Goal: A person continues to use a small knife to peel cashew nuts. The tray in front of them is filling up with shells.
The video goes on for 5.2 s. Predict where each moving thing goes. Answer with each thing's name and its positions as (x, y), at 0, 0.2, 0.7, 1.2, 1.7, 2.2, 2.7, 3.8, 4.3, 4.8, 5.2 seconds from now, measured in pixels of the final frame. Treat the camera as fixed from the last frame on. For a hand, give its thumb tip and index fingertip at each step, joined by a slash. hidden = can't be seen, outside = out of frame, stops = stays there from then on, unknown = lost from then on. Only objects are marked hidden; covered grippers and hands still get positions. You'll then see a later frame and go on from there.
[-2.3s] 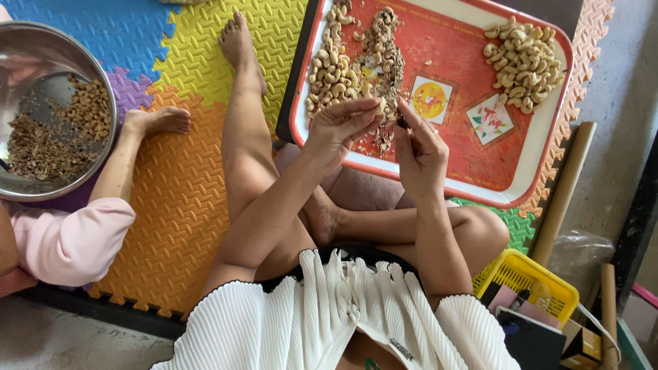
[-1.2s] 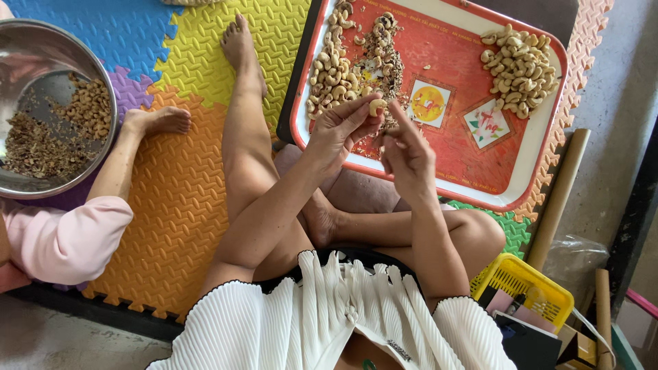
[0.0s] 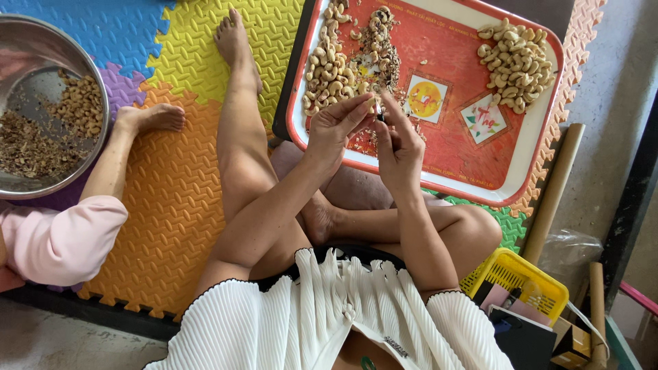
small black-handled knife: (381, 117) (383, 114) (378, 122) (376, 123) (396, 123) (405, 132) (407, 134) (443, 194) (459, 177) (424, 173) (425, 173)
left hand: (366, 107)/(369, 94) (367, 106)/(370, 93) (362, 101)/(365, 89) (363, 101)/(367, 88) (363, 101)/(367, 88) (376, 111)/(384, 100) (376, 110)/(382, 98) (533, 36)/(535, 33) (353, 37)/(351, 32) (339, 51)/(346, 56) (374, 82)/(365, 74)
right hand: (381, 123)/(387, 94) (384, 123)/(384, 99) (377, 129)/(377, 102) (378, 129)/(377, 103) (390, 128)/(394, 98) (385, 119)/(386, 115) (387, 117)/(388, 114) (441, 202)/(426, 180) (454, 180)/(449, 157) (421, 180)/(414, 156) (424, 179)/(417, 158)

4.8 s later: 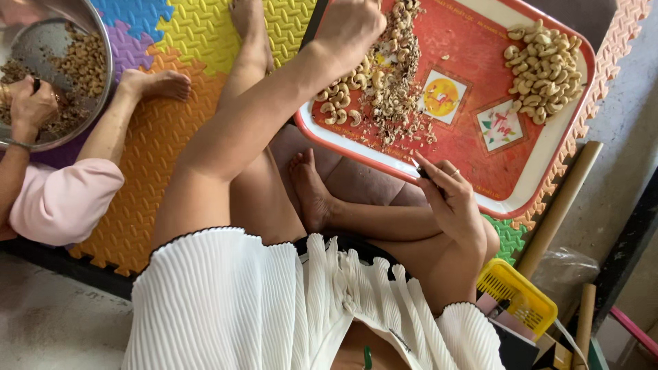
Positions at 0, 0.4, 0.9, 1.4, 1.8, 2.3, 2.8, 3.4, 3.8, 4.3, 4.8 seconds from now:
small black-handled knife: (425, 174) (426, 174) (431, 150) (412, 149) (412, 149) (408, 146) (407, 147) (405, 144) (399, 141) (406, 132) (422, 143)
cashew nut: hidden hidden (412, 118) (413, 123) (413, 124) (411, 122) (411, 123) (409, 121) (402, 113) (418, 100) (412, 108)
left hand: (353, 35)/(360, 41) (386, 72)/(377, 63) (410, 117)/(421, 104) (409, 120)/(419, 111) (409, 120)/(416, 113) (410, 116)/(416, 111) (408, 116)/(414, 112) (406, 115)/(411, 110) (393, 107)/(398, 99) (407, 107)/(414, 95) (407, 114)/(416, 104)
right hand: (421, 180)/(417, 155) (423, 180)/(419, 157) (431, 155)/(432, 133) (412, 154)/(412, 135) (410, 152)/(409, 136) (407, 151)/(411, 130) (407, 151)/(412, 132) (404, 148)/(407, 129) (398, 140)/(397, 121) (406, 135)/(413, 112) (420, 148)/(421, 133)

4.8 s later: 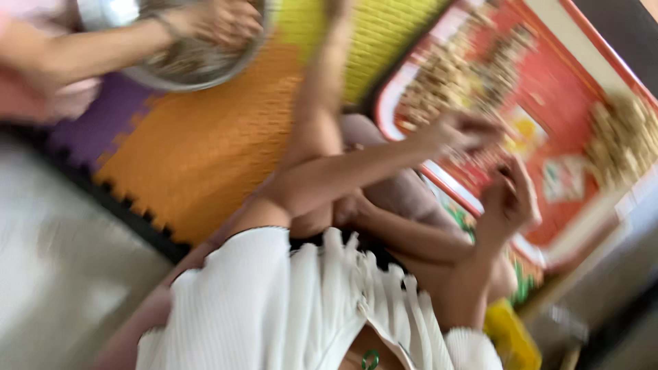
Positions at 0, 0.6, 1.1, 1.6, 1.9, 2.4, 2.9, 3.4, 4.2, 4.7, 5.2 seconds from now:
small black-handled knife: (505, 171) (486, 164) (492, 162) (489, 157) (487, 155) (489, 153) (495, 147) (497, 151) (514, 154) (497, 150) (499, 142)
cashew nut: (505, 134) (497, 143) (492, 136) (488, 132) (490, 132) (489, 129) (485, 129) (497, 130) (494, 131) (496, 132) (490, 129)
left hand: (498, 138)/(509, 130) (494, 137)/(503, 131) (487, 131)/(495, 125) (484, 129)/(492, 122) (487, 131)/(495, 124) (485, 129)/(492, 122) (483, 125)/(485, 121) (490, 125)/(492, 123) (494, 125)/(503, 118) (492, 127)/(502, 120) (490, 123)/(498, 116)
right hand: (500, 175)/(508, 160) (483, 168)/(504, 148) (486, 161)/(506, 140) (486, 157)/(505, 135) (480, 158)/(507, 133) (480, 154)/(505, 130) (490, 152)/(515, 124) (502, 153)/(509, 129) (511, 158)/(526, 133) (492, 153)/(517, 127) (494, 149)/(513, 123)

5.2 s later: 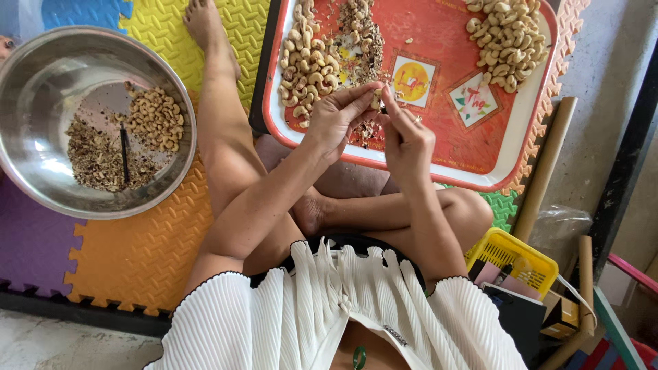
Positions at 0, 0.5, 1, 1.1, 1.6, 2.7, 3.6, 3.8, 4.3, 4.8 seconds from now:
small black-handled knife: (385, 111) (395, 105) (400, 110) (401, 110) (386, 118) (397, 116) (394, 116) (386, 116) stops
cashew nut: (377, 100) (373, 93) (384, 88) (387, 87) (379, 99) (381, 90) (382, 97) (379, 98) (379, 100) (369, 95)
left hand: (373, 95)/(377, 85) (367, 90)/(372, 80) (374, 96)/(380, 86) (374, 99)/(381, 89) (374, 96)/(382, 85) (371, 92)/(378, 79) (380, 112)/(380, 81) (380, 115)/(379, 83) (376, 109)/(380, 86) (364, 95)/(369, 74)
right hand: (386, 117)/(384, 89) (396, 113)/(395, 86) (401, 117)/(408, 87) (400, 119)/(406, 88) (385, 126)/(391, 96) (397, 122)/(394, 98) (395, 123)/(406, 91) (387, 123)/(397, 91) (390, 126)/(395, 96) (388, 126)/(389, 98)

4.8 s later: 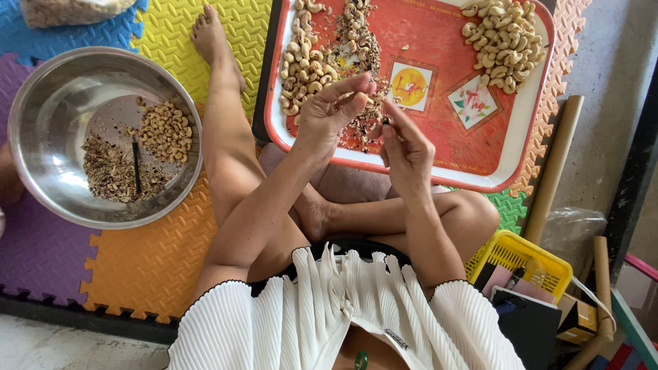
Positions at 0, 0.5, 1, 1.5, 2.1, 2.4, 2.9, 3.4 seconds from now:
cashew nut: (367, 100) (375, 101) (375, 97) (376, 100) (380, 103) (380, 106) (370, 96) (372, 102)
left hand: (362, 100)/(366, 80) (366, 106)/(369, 90) (369, 107)/(369, 90) (371, 110)/(371, 92) (376, 112)/(377, 93) (375, 112)/(377, 93) (360, 96)/(367, 87) (367, 101)/(372, 91)

